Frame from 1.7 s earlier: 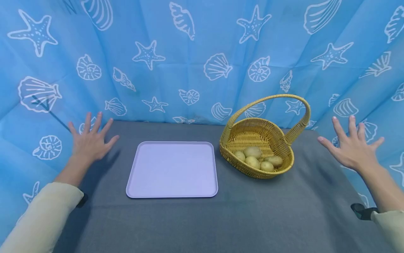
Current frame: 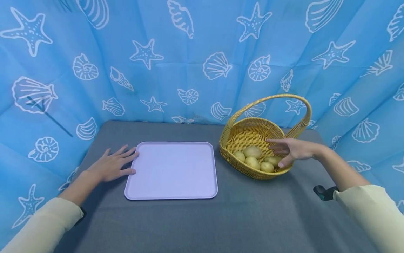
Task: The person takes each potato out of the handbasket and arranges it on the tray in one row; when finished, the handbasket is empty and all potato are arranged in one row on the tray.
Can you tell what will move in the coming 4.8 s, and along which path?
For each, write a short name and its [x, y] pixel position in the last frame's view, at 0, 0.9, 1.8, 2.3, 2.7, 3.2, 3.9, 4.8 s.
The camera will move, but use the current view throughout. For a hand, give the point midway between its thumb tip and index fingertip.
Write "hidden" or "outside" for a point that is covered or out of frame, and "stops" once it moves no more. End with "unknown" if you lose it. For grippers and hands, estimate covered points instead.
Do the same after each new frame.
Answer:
elongated brownish potato: [274, 162] [274, 161] [271, 157] [260, 154] [230, 158] [188, 174] [152, 185] [135, 190]
right hand: [276, 152] [274, 162] [271, 156] [263, 151] [233, 156] [189, 173] [151, 184] [139, 188]

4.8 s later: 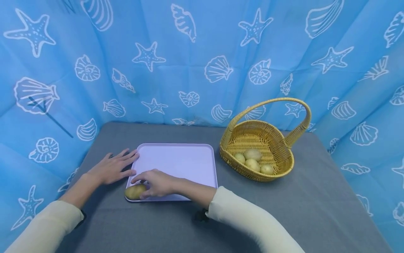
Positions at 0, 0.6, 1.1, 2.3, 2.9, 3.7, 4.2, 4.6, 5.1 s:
small round potato: [267, 170] [267, 170] [267, 170] [267, 170] [263, 162] [207, 168] [179, 183] [164, 188] [151, 192]
right hand: [140, 190] [203, 169] [259, 164] [269, 170] [264, 159] [209, 167] [181, 181] [166, 184] [154, 186]

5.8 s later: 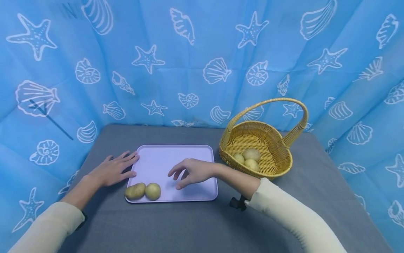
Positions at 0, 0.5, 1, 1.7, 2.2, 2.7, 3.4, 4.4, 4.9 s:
large oval potato: [251, 155] [251, 155] [251, 155] [250, 155] [250, 154] [250, 150] [231, 163] [183, 189] [174, 191]
right hand: [176, 183] [230, 167] [254, 150] [254, 153] [253, 154] [254, 149] [234, 164] [187, 189] [178, 190]

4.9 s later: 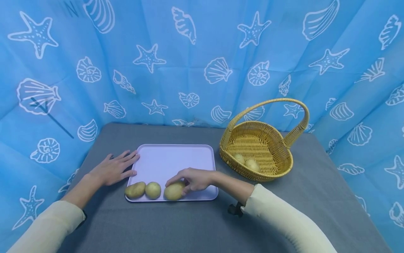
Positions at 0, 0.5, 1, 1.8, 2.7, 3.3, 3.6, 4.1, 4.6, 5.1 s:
medium yellow potato: [252, 165] [252, 165] [252, 165] [252, 165] [253, 165] [252, 159] [241, 163] [214, 182] [196, 189] [191, 188]
right hand: [178, 190] [176, 187] [209, 176] [254, 160] [256, 164] [254, 156] [242, 160] [216, 180] [198, 186] [195, 184]

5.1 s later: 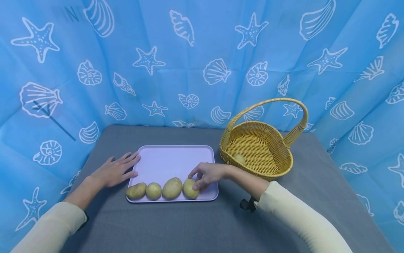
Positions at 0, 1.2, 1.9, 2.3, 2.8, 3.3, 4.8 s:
round yellow potato: [239, 160] [239, 160] [239, 160] [239, 158] [241, 158] [245, 153] [209, 189]
right hand: [195, 184] [242, 151] [240, 157] [241, 158] [241, 158] [246, 151] [212, 185]

